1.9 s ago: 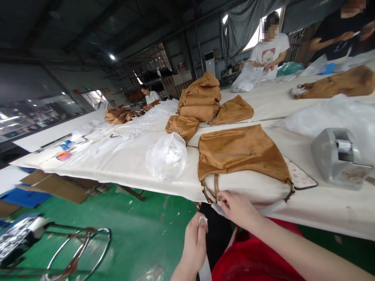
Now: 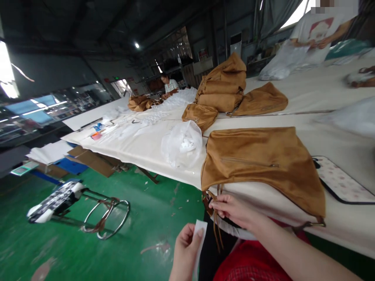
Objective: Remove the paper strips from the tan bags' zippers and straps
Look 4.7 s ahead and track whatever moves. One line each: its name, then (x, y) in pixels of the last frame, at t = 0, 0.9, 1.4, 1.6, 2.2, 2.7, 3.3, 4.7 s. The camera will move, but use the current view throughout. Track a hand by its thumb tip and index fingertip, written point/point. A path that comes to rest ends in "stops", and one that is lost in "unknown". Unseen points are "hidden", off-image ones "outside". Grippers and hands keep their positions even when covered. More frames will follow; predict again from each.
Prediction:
tan shoulder bag with wrapped strap: (258, 162) (264, 163) (266, 162) (266, 163) (263, 163) stops
long white paper strip: (199, 244) (197, 265) (204, 252) (206, 246) (212, 259) outside (204, 234) (189, 236)
left hand: (201, 228)/(199, 237) (200, 259)/(200, 266) (204, 248)/(205, 254) (206, 242)/(206, 248) (213, 252)/(215, 261) (216, 259)/(218, 268) (206, 231)/(208, 235) (202, 208)/(205, 209)
right hand: (211, 206)/(210, 210) (220, 204)/(220, 212) (218, 202)/(217, 208) (218, 202)/(218, 208) (223, 210)/(222, 217) (223, 212)/(222, 219) (209, 225)/(211, 227) (212, 194)/(211, 196)

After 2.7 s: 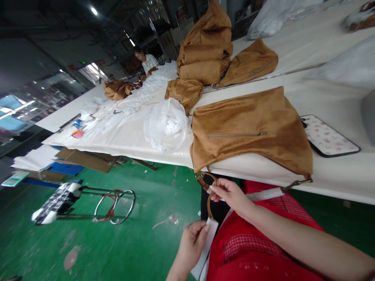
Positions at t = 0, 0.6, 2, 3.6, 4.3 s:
tan shoulder bag with wrapped strap: (249, 133) (250, 133) (247, 133) (234, 132) (247, 135)
long white paper strip: (204, 246) (196, 209) (182, 212) (200, 173) (197, 184)
left hand: (208, 226)/(212, 233) (197, 206)/(200, 208) (193, 186)/(196, 186) unknown
right hand: (211, 186)/(211, 192) (199, 200)/(203, 201) (202, 171)/(202, 174) (206, 171)/(201, 172) (198, 179)/(202, 188)

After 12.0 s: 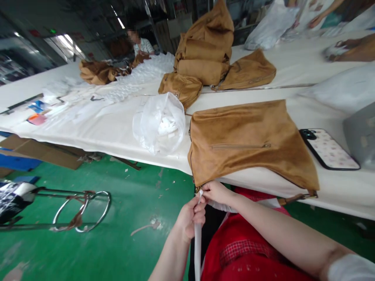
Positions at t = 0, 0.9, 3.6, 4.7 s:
long white paper strip: (198, 234) (202, 195) (268, 194) hidden
left hand: (201, 193)/(203, 202) (200, 198)/(203, 197) (272, 192)/(264, 194) unknown
right hand: (202, 194)/(202, 201) (206, 195)/(208, 201) (290, 246)/(284, 248) outside

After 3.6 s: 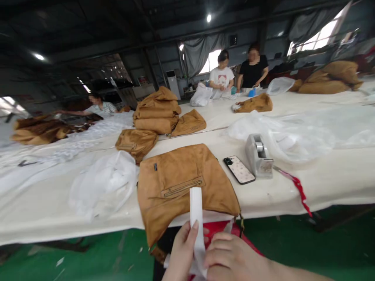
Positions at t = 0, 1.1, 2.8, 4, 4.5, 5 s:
long white paper strip: (197, 226) hidden (161, 263) (178, 245) (186, 214) (191, 200)
short white paper piece: hidden (267, 140) (297, 139) stops
right hand: (209, 273)/(210, 280) (287, 124)/(284, 133) (184, 205)/(183, 205) (186, 224)/(186, 226) (191, 201)/(196, 210) (204, 190)/(197, 185)

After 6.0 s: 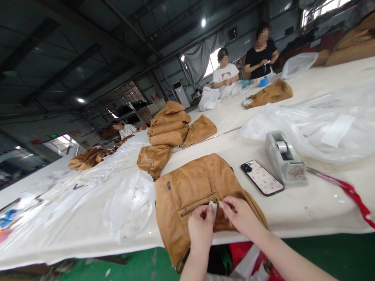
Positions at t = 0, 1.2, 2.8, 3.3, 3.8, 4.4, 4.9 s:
tan shoulder bag with wrapped strap: (202, 199) (200, 203) hidden (194, 203) (198, 203) stops
long white paper strip: (212, 212) (212, 212) hidden (215, 217) (214, 219) (209, 276) (211, 276)
left hand: (210, 206)/(213, 211) (213, 225)/(213, 211) unknown
right hand: (219, 205)/(221, 213) (213, 208)/(218, 220) (302, 170)/(302, 174) (296, 188)/(301, 194) (214, 224)/(220, 227) (220, 226)/(223, 229) (221, 226)/(220, 232)

